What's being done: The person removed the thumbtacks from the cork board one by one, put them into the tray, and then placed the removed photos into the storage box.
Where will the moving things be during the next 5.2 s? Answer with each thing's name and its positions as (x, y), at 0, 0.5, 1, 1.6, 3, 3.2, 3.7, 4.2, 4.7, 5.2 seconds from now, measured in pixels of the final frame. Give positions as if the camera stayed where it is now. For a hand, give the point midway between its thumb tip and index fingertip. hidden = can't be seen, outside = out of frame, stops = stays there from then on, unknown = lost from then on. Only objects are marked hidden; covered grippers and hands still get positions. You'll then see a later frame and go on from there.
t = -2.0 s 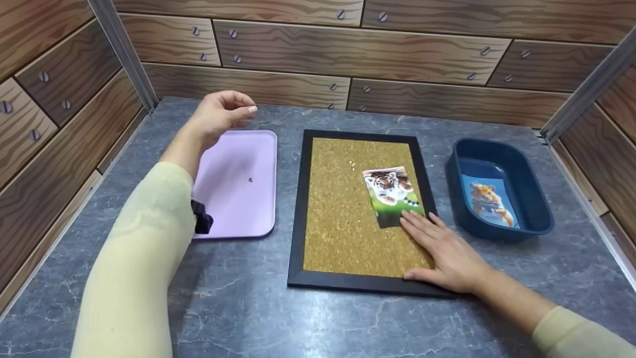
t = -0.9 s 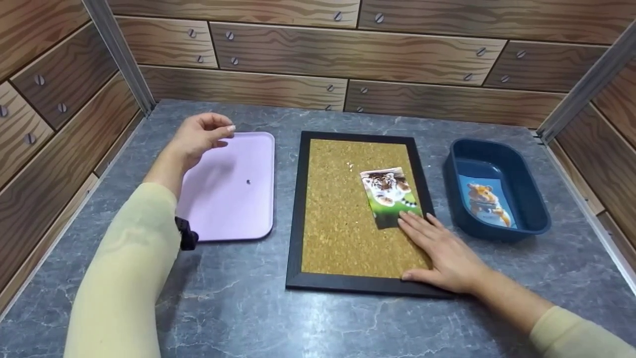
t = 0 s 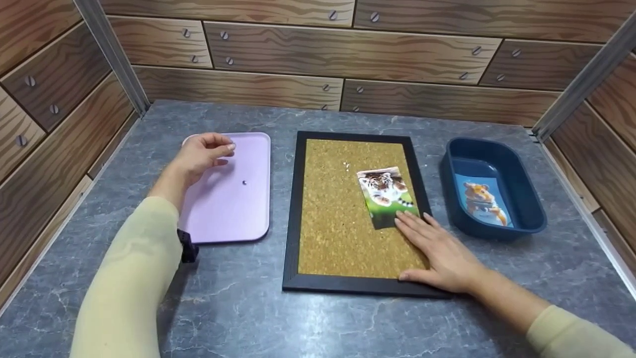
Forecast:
silver thumbtack: (235, 149) (234, 155) (234, 162) (234, 166) stops
left hand: (247, 153) (245, 161) (247, 166) (246, 169) (246, 162) (246, 157) (267, 145) (301, 139) (340, 142) (363, 152)

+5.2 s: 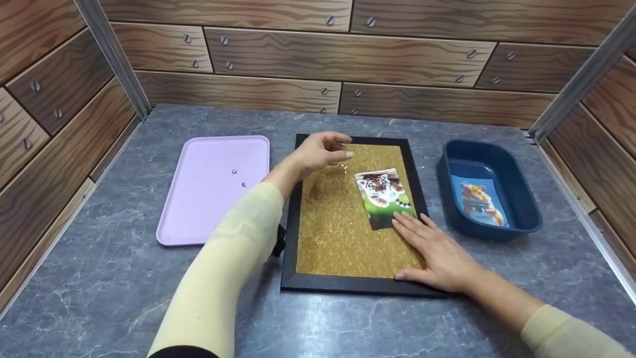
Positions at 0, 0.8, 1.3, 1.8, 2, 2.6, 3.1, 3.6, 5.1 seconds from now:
left hand: (360, 154) (371, 163) (372, 166) (372, 170) (371, 171) (370, 173) (370, 174) (367, 176) (372, 169)

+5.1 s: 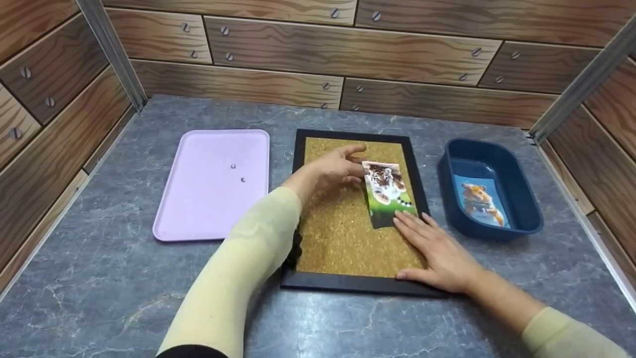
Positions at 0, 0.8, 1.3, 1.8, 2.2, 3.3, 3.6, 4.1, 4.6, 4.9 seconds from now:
tiger photo: (389, 194) (389, 193) (389, 193) (389, 194) (389, 194) (388, 192) (383, 189) (379, 174) (381, 163) (383, 163)
left hand: (374, 167) (382, 188) (383, 192) (382, 194) (381, 195) (380, 196) (377, 193) (373, 178) (374, 169) (378, 169)

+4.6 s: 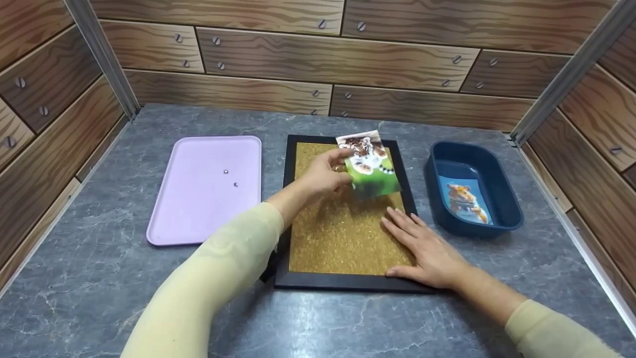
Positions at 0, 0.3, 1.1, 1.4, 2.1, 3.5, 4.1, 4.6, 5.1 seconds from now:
tiger photo: (369, 165) (371, 166) (377, 166) (379, 169) (386, 170) (423, 165) (444, 164) (456, 170) (463, 175)
left hand: (362, 172) (366, 171) (370, 172) (372, 173) (379, 173) (413, 165) (433, 166) (446, 169) (454, 174)
right hand: (392, 248) (394, 246) (423, 232) (444, 221) (507, 201) (506, 207) stops

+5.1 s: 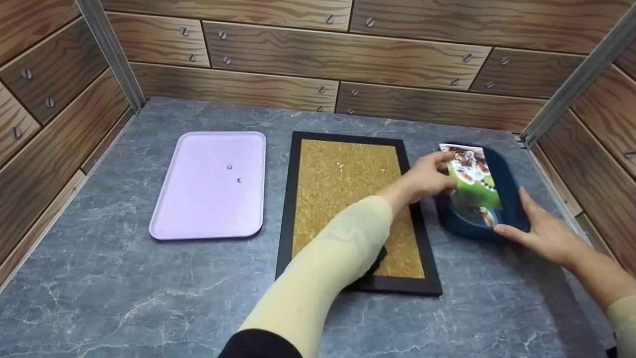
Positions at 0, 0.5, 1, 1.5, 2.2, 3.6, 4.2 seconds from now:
tiger photo: (470, 176) (471, 182) (473, 187) (473, 193) stops
left hand: (461, 175) (464, 180) (470, 182) (474, 187) (477, 188) (475, 178) (477, 176)

